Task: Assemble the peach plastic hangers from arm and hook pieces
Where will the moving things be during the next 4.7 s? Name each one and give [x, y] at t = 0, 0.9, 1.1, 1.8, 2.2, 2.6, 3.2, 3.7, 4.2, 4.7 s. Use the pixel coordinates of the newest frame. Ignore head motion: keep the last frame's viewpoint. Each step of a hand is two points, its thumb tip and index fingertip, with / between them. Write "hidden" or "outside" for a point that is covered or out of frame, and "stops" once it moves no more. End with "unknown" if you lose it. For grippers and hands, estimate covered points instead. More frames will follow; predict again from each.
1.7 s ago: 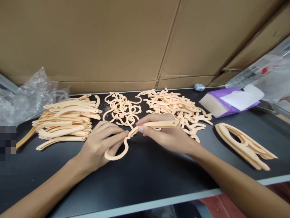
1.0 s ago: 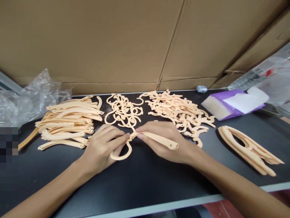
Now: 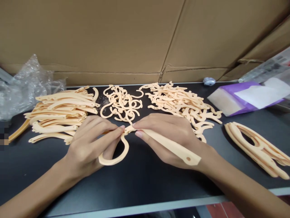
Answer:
peach plastic folding hanger with hook: [122, 137] [117, 129] [114, 119] [125, 144] [121, 145] [120, 143] [123, 144] [121, 142] [121, 130] [120, 131]
long peach hanger arm: [165, 143] [148, 117] [143, 124] [150, 153] [145, 148] [132, 148] [146, 147] [145, 144] [155, 143] [155, 143]
peach plastic hook: hidden hidden hidden hidden hidden hidden [181, 123] [181, 123] [181, 123] [173, 123]
left hand: [119, 137]/[127, 133] [120, 132]/[119, 132] [114, 125]/[112, 125] [126, 148]/[120, 153] [120, 148]/[122, 148] [119, 144]/[119, 151] [123, 146]/[130, 147] [125, 145]/[131, 145] [148, 150]/[152, 146] [146, 150]/[152, 144]
right hand: [141, 133]/[133, 134] [141, 113]/[142, 119] [159, 97]/[159, 97] [165, 122]/[164, 122] [159, 119]/[158, 123] [133, 151]/[138, 148] [172, 107]/[170, 110] [188, 115]/[182, 118] [198, 117]/[194, 119] [174, 123]/[171, 122]

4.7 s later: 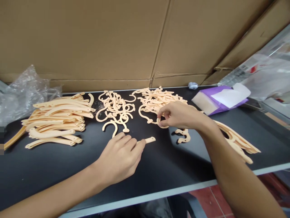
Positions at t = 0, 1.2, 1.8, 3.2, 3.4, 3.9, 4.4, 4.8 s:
peach plastic folding hanger with hook: [115, 133] [115, 134] [115, 134] [114, 134] [115, 134] [111, 134] [105, 141] [95, 145]
long peach hanger arm: [147, 141] [148, 141] [147, 141] [147, 142] [147, 141] [145, 145] [142, 147] [137, 140]
peach plastic hook: [143, 114] [143, 114] [143, 114] [136, 115] stops
peach plastic hook: [162, 124] [160, 123] [150, 122] [137, 127] [134, 128] stops
short wavy peach hanger end piece: hidden hidden hidden hidden hidden [149, 98] [142, 107] [145, 106]
left hand: [139, 148]/[144, 142] [138, 149]/[145, 142] [138, 149]/[144, 143] [139, 150]/[144, 143] [139, 150]/[144, 143] [137, 148]/[139, 147] [137, 148]/[138, 149] [129, 143]/[132, 146]
right hand: [163, 123]/[160, 122] [169, 117]/[169, 120] [154, 124]/[154, 128] unknown

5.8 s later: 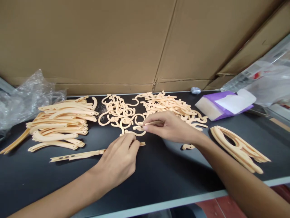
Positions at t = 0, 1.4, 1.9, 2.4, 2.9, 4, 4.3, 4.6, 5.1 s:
peach plastic folding hanger with hook: [103, 151] [102, 149] [100, 148] [102, 153] [115, 106] [129, 120] [121, 124] [115, 132] [104, 150]
long peach hanger arm: [141, 144] [142, 144] [141, 144] [144, 136] [141, 114] [106, 154] [111, 135] [101, 142] [81, 156]
short wavy peach hanger end piece: [141, 127] [152, 143] [149, 142] [155, 132] [169, 113] [41, 216] [42, 194] [42, 178] [30, 166]
left hand: [134, 146]/[136, 152] [133, 147]/[137, 149] [134, 146]/[138, 147] [133, 145]/[144, 137] [142, 149]/[146, 143] [124, 150]/[127, 143] [114, 140]/[113, 140] [122, 155]/[131, 153] [130, 147]/[140, 143]
right hand: [146, 128]/[146, 132] [148, 139]/[161, 146] [148, 140]/[159, 143] [152, 131]/[157, 136] [164, 113]/[168, 118] [152, 122]/[149, 119] [146, 133]/[147, 137] [142, 141]/[141, 144] [150, 135]/[147, 131]

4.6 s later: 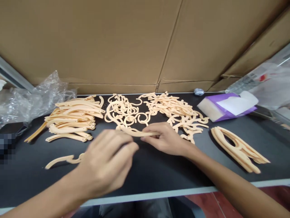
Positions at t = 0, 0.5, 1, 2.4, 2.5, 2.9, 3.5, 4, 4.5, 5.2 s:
peach plastic folding hanger with hook: [120, 128] [110, 143] [107, 144] [109, 144] [109, 143] [109, 143] [108, 142] [107, 142] [109, 144] [108, 142]
long peach hanger arm: [108, 135] [92, 146] [89, 146] [87, 146] stops
short wavy peach hanger end piece: [63, 160] [55, 149] [57, 146] [51, 148] [49, 147] [53, 147] [50, 148] [49, 148] [47, 151] [50, 148]
short wavy peach hanger end piece: hidden hidden hidden [154, 123] [155, 120] [154, 124] [154, 138] [159, 145] [151, 141] [151, 142]
left hand: [126, 147]/[134, 145] [133, 142]/[142, 139] [139, 142]/[139, 144] [136, 144]/[138, 148] [136, 144]/[138, 148] [136, 144]/[138, 148] [136, 142]/[136, 145] stops
right hand: [144, 137]/[143, 140] [151, 132]/[148, 128] [169, 121]/[163, 122] [157, 124]/[157, 126] [157, 123]/[157, 124] [156, 127]/[155, 129] [152, 138]/[155, 144] [158, 143]/[165, 150] [147, 140]/[151, 146] [149, 139]/[152, 146]

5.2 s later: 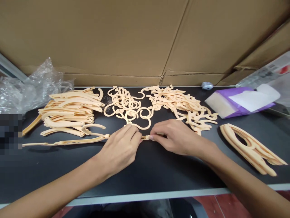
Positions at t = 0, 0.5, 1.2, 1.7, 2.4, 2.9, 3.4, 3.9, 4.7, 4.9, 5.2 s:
peach plastic folding hanger with hook: [106, 137] [107, 136] [98, 119] [107, 97] [101, 97] [128, 107] [142, 89] [142, 95] [127, 118] [125, 124] [136, 127]
long peach hanger arm: [82, 142] [81, 143] [83, 138] [81, 116] [74, 116] [101, 116] [119, 102] [120, 106] [110, 103] [118, 103] [138, 115]
short wavy peach hanger end piece: [39, 144] [38, 146] [41, 153] [26, 126] [20, 128] [52, 120] [72, 76] hidden hidden hidden hidden
short wavy peach hanger end piece: [154, 137] [151, 137] [165, 121] [168, 115] [171, 91] hidden hidden hidden hidden hidden hidden
left hand: [140, 137]/[137, 141] [139, 137]/[136, 143] [140, 141]/[144, 141] [131, 113]/[133, 112] [125, 109]/[128, 111] [138, 122]/[140, 121] [106, 97]/[95, 84] [110, 92]/[111, 101] [114, 100]/[114, 104] [124, 106]/[127, 108] [137, 120]/[138, 128]
right hand: [152, 135]/[155, 142] [154, 135]/[161, 143] [161, 122]/[160, 126] [164, 116]/[164, 121] [163, 109]/[159, 118] [148, 125]/[143, 127] [160, 112]/[156, 115] [160, 113]/[155, 116] [153, 129]/[148, 132] [152, 131]/[146, 134] [151, 138]/[143, 140]

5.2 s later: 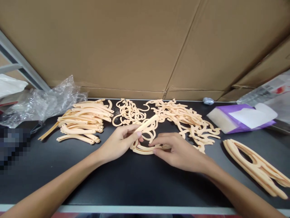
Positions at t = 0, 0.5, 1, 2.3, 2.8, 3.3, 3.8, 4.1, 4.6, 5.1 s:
peach plastic folding hanger with hook: [144, 137] [151, 137] [147, 137] [271, 158] [259, 158] [248, 159] stops
peach plastic hook: [148, 137] [148, 137] [148, 137] [148, 137] [148, 137] [148, 137] [144, 135] [152, 136] [151, 140] [156, 133]
long peach hanger arm: [75, 137] [75, 137] [75, 137] [75, 137] [75, 137] [75, 137] [75, 137] [75, 137] [80, 137] [95, 136]
left hand: [145, 131]/[145, 139] [148, 136]/[150, 128] [143, 150]/[147, 124] [141, 136]/[141, 113] [123, 126]/[124, 108] [119, 135]/[123, 124] [127, 147]/[135, 142] [115, 138]/[126, 133] [86, 133]/[94, 130] [90, 147]/[95, 140]
right hand: [157, 148]/[149, 150] [159, 147]/[152, 150] [154, 144]/[149, 144] [257, 160]/[274, 151] unknown

